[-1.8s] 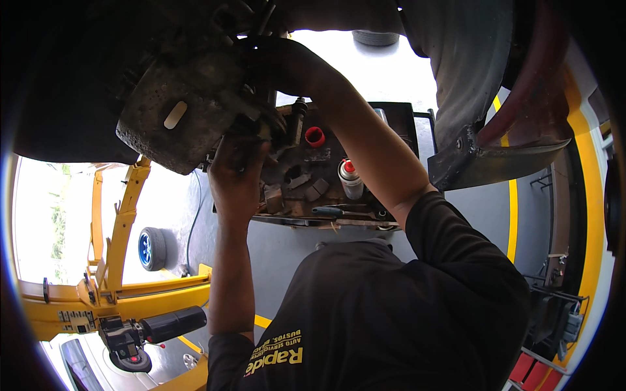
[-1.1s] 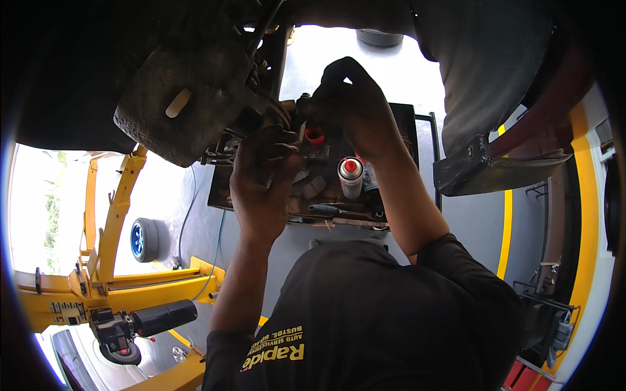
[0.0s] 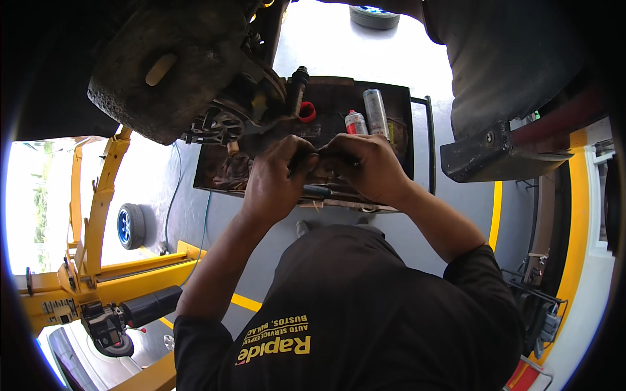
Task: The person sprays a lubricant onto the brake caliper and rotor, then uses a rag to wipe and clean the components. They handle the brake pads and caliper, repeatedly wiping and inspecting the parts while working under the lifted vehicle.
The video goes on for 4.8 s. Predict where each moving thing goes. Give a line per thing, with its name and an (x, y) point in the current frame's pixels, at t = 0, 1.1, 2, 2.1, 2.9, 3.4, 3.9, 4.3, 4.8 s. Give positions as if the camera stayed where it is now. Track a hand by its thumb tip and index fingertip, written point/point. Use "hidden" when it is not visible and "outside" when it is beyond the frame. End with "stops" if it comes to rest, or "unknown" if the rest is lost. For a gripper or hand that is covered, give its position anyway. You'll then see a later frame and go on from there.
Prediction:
dark metal caliper slide pin: (321, 153) (325, 181) (324, 195) (323, 194) (314, 215) (310, 218) (301, 210) (307, 208) (313, 212)
left hand: (313, 160)/(307, 151) (316, 184)/(316, 177) (317, 202)/(315, 194) (316, 202)/(314, 195) (308, 221)/(310, 217) (303, 231)/(304, 223) (297, 213)/(293, 206) (302, 215)/(302, 208) (308, 225)/(311, 220)
right hand: (329, 164)/(326, 155) (328, 188)/(329, 183) (329, 206)/(332, 197) (329, 207)/(332, 198) (312, 222)/(312, 219) (306, 228)/(303, 227) (302, 211)/(303, 210) (308, 218)/(312, 216) (317, 228)/(313, 222)

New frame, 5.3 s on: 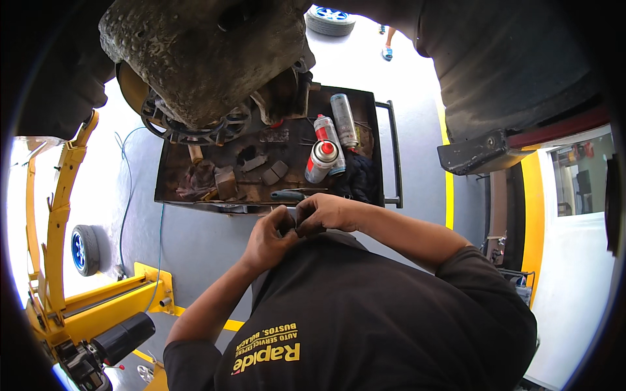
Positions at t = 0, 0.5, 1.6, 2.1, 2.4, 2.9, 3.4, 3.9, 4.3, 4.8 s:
dark metal caliper slide pin: (295, 219) (292, 207) (291, 194) (295, 181) (289, 192) (278, 211) (268, 231) (282, 224) (272, 225) (266, 224)
left hand: (293, 233)/(290, 227) (285, 213)/(282, 200) (287, 205)/(283, 201) (292, 184)/(287, 182) (297, 184)/(296, 180) (272, 193)/(277, 189) (257, 228)/(263, 222) (270, 223)/(272, 217) (262, 222)/(264, 219) (255, 235)/(257, 230)
right hand: (300, 233)/(297, 229) (302, 215)/(301, 206) (293, 203)/(297, 200) (303, 191)/(307, 181) (307, 192)/(310, 183) (280, 207)/(287, 184) (265, 239)/(269, 234) (268, 237)/(276, 230) (266, 235)/(275, 230) (262, 241)/(267, 236)

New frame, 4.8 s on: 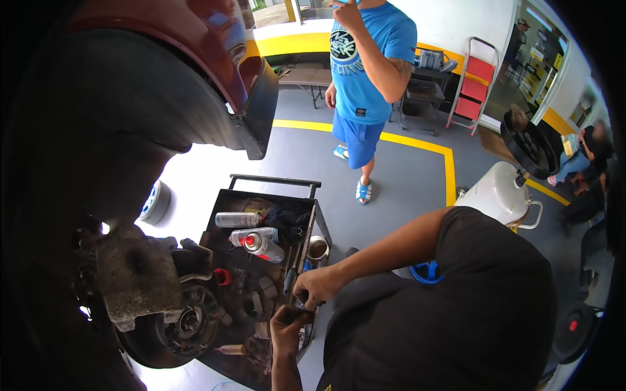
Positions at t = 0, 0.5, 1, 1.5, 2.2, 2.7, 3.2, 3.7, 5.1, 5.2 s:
dark metal caliper slide pin: (299, 304) hidden hidden hidden hidden (318, 238) (311, 249) (298, 239) (277, 262) (269, 260)
left hand: (308, 315)/(303, 312) (303, 314)/(298, 309) (302, 288)/(298, 284) (322, 241)/(321, 240) (327, 229)/(327, 230) (324, 242)/(322, 242) (324, 254)/(320, 247) (302, 251)/(299, 249) (279, 267)/(276, 270) (273, 266)/(273, 272)
right hand: (311, 310)/(311, 305) (307, 311)/(303, 307) (309, 282)/(300, 280) (330, 227)/(323, 228) (336, 219)/(328, 218) (332, 230)/(326, 233) (330, 245)/(320, 252) (317, 232)/(305, 228) (286, 255)/(272, 257) (282, 251)/(267, 253)

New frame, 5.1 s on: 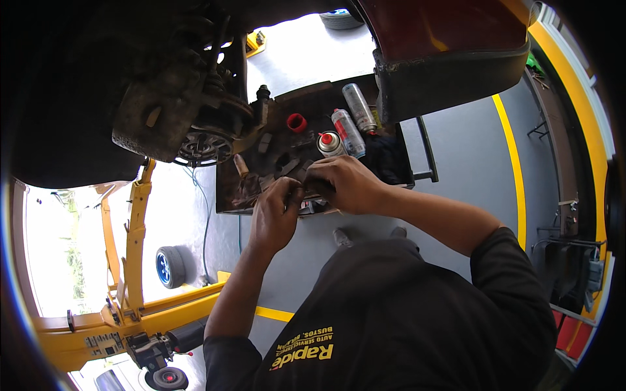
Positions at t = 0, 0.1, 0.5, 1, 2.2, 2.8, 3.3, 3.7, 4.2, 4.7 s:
dark metal caliper slide pin: (304, 186) (300, 179) (276, 129) (247, 68) hidden hidden hidden hidden hidden hidden
small black rubber boot: hidden hidden hidden hidden hidden (240, 212) (251, 213) (248, 220) (252, 231) (257, 236)
left hand: (300, 191)/(297, 188) (296, 185)/(295, 186) (265, 149)/(264, 149) (235, 133)/(238, 126) (252, 188)/(250, 185) (245, 208)/(245, 206) (256, 207)/(254, 206) (254, 214)/(252, 214) (257, 227)/(256, 225) (263, 233)/(263, 231)
right hand: (315, 192)/(307, 179) (314, 188)/(304, 174) (281, 152)/(274, 139) (259, 65)/(255, 65) (213, 47)/(204, 45) (232, 29)/(223, 24) (229, 20)/(220, 15) (234, 19)/(224, 14) (228, 22)/(219, 18) (225, 29)/(216, 24)

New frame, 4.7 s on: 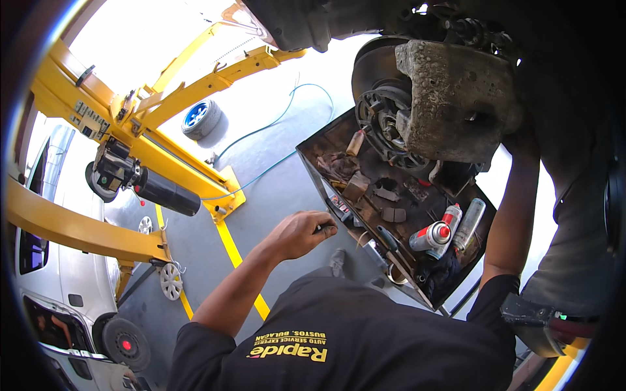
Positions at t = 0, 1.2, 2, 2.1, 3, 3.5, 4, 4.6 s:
left hand: (333, 232)/(332, 227) (334, 237)/(333, 232) (323, 243)/(323, 238) (322, 240)/(323, 236) (323, 237)/(321, 234) (330, 240)/(330, 235) stops
right hand: (505, 88)/(503, 72) (502, 106)/(499, 91) (479, 115)/(478, 97) (479, 113)/(478, 99) (477, 107)/(475, 102) (485, 111)/(480, 102) (486, 112)/(485, 99) (481, 107)/(483, 89)

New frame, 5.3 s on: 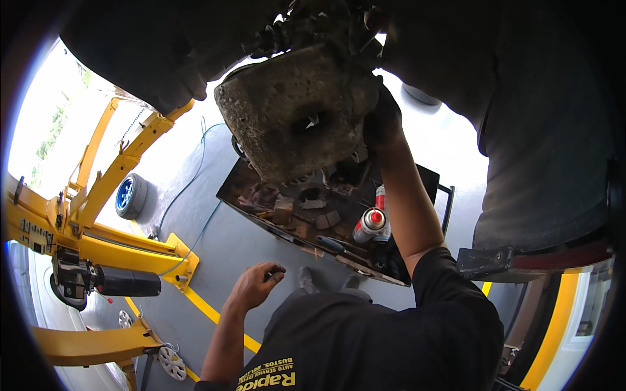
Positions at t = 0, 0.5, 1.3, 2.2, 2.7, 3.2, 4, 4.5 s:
small black rubber boot: (273, 273) (275, 267) (270, 276) (277, 273) (278, 269) (273, 273) (280, 266) (279, 262)
right hand: (345, 101)/(343, 88) (355, 84)/(345, 75) (357, 97)/(362, 68) (365, 80)/(367, 63) (363, 82)/(365, 63) (367, 101)/(365, 79) (358, 79)/(342, 72) (357, 81)/(351, 70)

